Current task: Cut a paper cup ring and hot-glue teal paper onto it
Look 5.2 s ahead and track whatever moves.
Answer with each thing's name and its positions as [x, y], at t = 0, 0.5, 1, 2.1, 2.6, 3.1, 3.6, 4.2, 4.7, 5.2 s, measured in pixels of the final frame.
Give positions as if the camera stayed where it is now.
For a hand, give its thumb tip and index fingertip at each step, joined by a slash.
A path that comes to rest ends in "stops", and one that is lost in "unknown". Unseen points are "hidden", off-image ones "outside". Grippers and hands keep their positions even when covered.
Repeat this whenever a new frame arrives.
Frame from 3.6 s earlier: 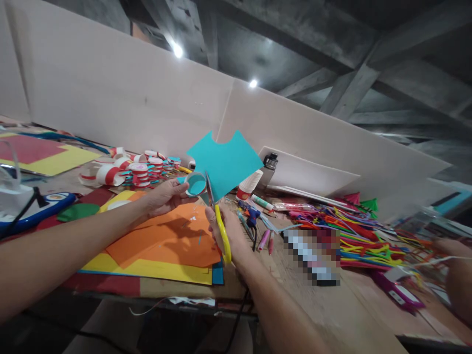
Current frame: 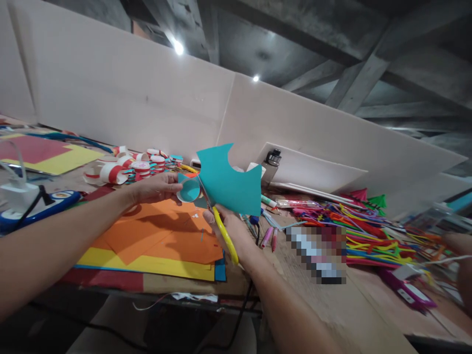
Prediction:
teal paper sheet: [229, 183] [229, 189] [225, 190] [200, 217] stops
left hand: [184, 187]/[189, 189] [183, 180]/[192, 183] [185, 178]/[191, 183] [196, 183]/[201, 181] [194, 175]/[196, 176] [195, 177]/[196, 178] stops
right hand: [204, 213]/[213, 224] [201, 215]/[212, 226] [200, 214]/[211, 228] [210, 206]/[215, 213] [207, 212]/[213, 217] [207, 211]/[214, 219] [207, 210]/[213, 218] [208, 209]/[218, 221] [207, 210]/[217, 221] [207, 210]/[214, 219]

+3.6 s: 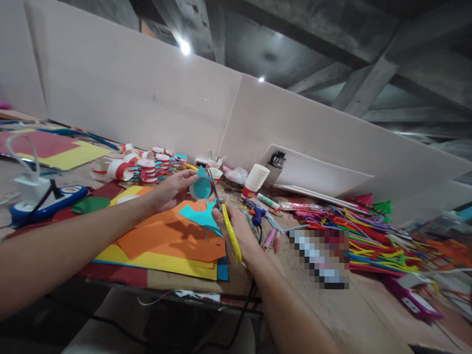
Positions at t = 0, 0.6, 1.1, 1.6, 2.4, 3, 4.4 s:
yellow-handled scissors: [225, 212] [226, 212] [225, 213] [224, 212] [225, 212] [236, 207] [240, 206]
paper cup ring with teal base: [201, 187] [202, 187] [200, 187] [201, 188] [202, 188] [200, 192] [215, 204]
left hand: [200, 177]/[201, 177] [201, 178]/[203, 179] [200, 177]/[202, 180] [200, 175]/[203, 179] [200, 176]/[203, 180] [201, 182]/[204, 185] [211, 196]/[211, 203]
right hand: [212, 209]/[217, 218] [213, 209]/[222, 220] [212, 209]/[221, 221] [211, 210]/[218, 219] [212, 210]/[220, 217] [222, 203]/[226, 198] [222, 204]/[228, 197]

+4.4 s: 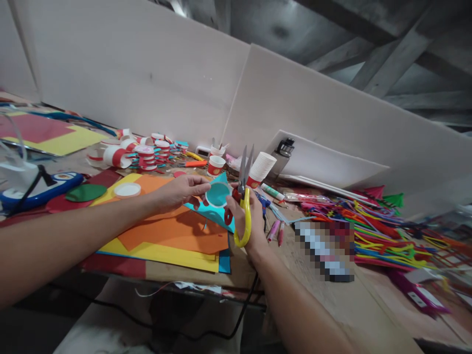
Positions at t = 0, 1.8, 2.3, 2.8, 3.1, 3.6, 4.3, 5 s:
yellow-handled scissors: [245, 197] [239, 198] [238, 198] [238, 198] [238, 198] [234, 198] [236, 199] [224, 204]
paper cup ring with teal base: [218, 194] [214, 195] [213, 195] [213, 196] [213, 195] [209, 192] [204, 182] [200, 178]
left hand: [213, 186]/[213, 192] [210, 196]/[206, 200] [209, 194]/[205, 200] [202, 198]/[205, 201] [205, 197]/[206, 197] [216, 199]/[215, 196] [212, 178]/[212, 176] [209, 172]/[210, 168]
right hand: [225, 194]/[231, 187] [217, 201]/[225, 189] [216, 202]/[224, 189] unknown

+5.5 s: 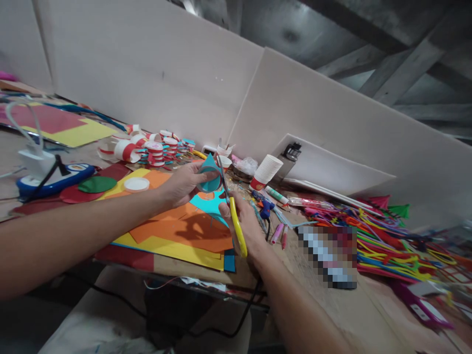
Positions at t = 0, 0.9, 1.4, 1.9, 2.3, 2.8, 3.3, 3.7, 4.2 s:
right hand: [218, 204]/[220, 202] [216, 204]/[219, 203] [214, 206]/[221, 209] [215, 207]/[221, 209] [217, 208]/[222, 208] [220, 205]/[226, 211] stops

